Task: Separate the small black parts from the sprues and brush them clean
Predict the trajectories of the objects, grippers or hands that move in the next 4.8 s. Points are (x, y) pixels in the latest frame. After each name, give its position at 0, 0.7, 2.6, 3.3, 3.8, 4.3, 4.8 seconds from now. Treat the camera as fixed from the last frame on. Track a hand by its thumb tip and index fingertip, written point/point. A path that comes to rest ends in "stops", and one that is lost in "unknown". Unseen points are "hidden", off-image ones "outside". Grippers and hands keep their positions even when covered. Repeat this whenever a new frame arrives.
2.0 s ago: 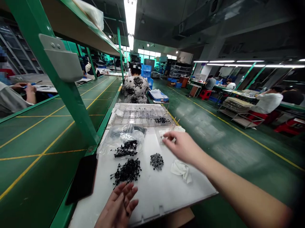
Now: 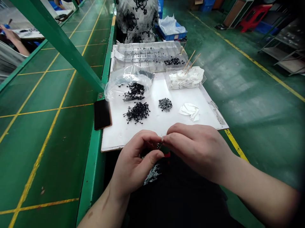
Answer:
thin blue brush: hidden hidden (208, 115) (200, 129) (202, 131) (195, 113) (192, 106)
small black plastic stem part: (160, 145) (153, 144) (151, 142) (155, 141) (155, 143) (147, 136) (147, 128)
left hand: (161, 149)/(162, 142) (154, 143)/(153, 130) (154, 140)/(152, 146) (157, 144)/(156, 146) (156, 144)/(155, 147) (148, 137)/(148, 139) (147, 129)/(148, 132)
right hand: (170, 140)/(170, 146) (162, 150)/(154, 148) (275, 69)/(223, 108) (269, 76)/(231, 127) (269, 84)/(233, 127) unknown

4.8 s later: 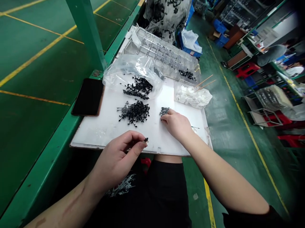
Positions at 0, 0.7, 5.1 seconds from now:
thin blue brush: (194, 127) (230, 180) hidden
small black plastic stem part: (146, 139) (159, 165) (148, 144)
left hand: (147, 141)/(145, 143) (153, 168)/(157, 170) (150, 145)/(146, 149)
right hand: (164, 120)/(162, 123) (177, 163)/(174, 157) (201, 107)/(193, 107)

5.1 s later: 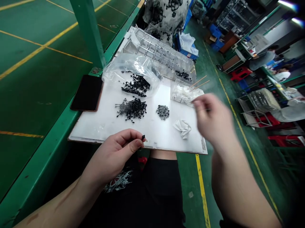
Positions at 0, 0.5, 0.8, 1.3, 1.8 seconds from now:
thin blue brush: hidden hidden (188, 119) (197, 163) (189, 165)
small black plastic stem part: (143, 137) (142, 130) (145, 137) (151, 154) (149, 162)
left hand: (145, 137)/(142, 142) (145, 132)/(141, 135) (142, 139)/(143, 142) (147, 156)/(148, 163) (145, 162)/(149, 172)
right hand: (193, 103)/(186, 105) (166, 120)/(167, 121) (167, 118)/(171, 119) (155, 161)/(155, 159) (147, 172)/(147, 164)

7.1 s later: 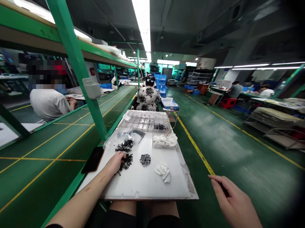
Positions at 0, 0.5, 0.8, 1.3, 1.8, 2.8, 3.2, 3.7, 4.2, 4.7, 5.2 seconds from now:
small black plastic stem part: hidden hidden hidden (139, 173) (145, 183) (141, 183) (141, 183) (142, 186) (138, 189) (134, 187) (137, 187)
left hand: (129, 156)/(128, 154) (127, 153)/(126, 150) (123, 148)/(124, 148) (138, 171)/(137, 173) (149, 184)/(146, 182) (140, 183)/(140, 190) (140, 183)/(140, 191) (142, 185)/(142, 193) (136, 188)/(137, 196) (132, 187)/(133, 195) (133, 188)/(136, 192)
right hand: (212, 181)/(209, 180) outside/(240, 226) unknown

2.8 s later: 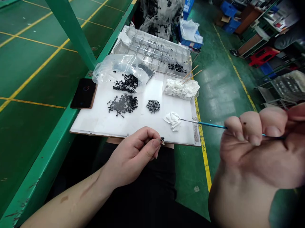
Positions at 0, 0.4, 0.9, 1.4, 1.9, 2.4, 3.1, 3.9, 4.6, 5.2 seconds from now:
thin blue brush: hidden (212, 139) (212, 142) hidden hidden hidden (198, 152) (207, 163) (205, 145) (207, 144)
small black plastic stem part: (162, 139) (164, 140) (166, 144) (153, 142) (145, 136) (153, 141) (163, 149) (158, 150) (148, 131) (151, 140)
left hand: (161, 139)/(159, 146) (162, 140)/(161, 149) (166, 144)/(164, 152) (151, 142)/(152, 149) (142, 137)/(143, 143) (148, 142)/(151, 145) (158, 149)/(162, 154) (161, 150)/(159, 154) (149, 133)/(147, 141) (152, 137)/(150, 143)

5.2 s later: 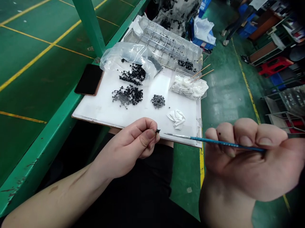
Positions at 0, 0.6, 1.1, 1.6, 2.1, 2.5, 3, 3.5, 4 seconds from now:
thin blue brush: (217, 142) (206, 139) (208, 141) (210, 144) (213, 147) hidden hidden hidden hidden
small black plastic stem part: (158, 131) (157, 131) (147, 130) (147, 129) (157, 130) (158, 132) (153, 131) (155, 134) (156, 154)
tiny black ring: (169, 108) (169, 108) (169, 108) (169, 106) (170, 130) (161, 134) hidden hidden hidden
left hand: (159, 128)/(156, 135) (157, 128)/(155, 135) (145, 127)/(146, 134) (146, 124)/(144, 133) (155, 126)/(154, 136) (156, 127)/(154, 139) (153, 126)/(152, 137) (153, 133)/(147, 142) (141, 126)/(136, 133)
right hand: outside/(266, 150) (296, 121)/(243, 149) unknown

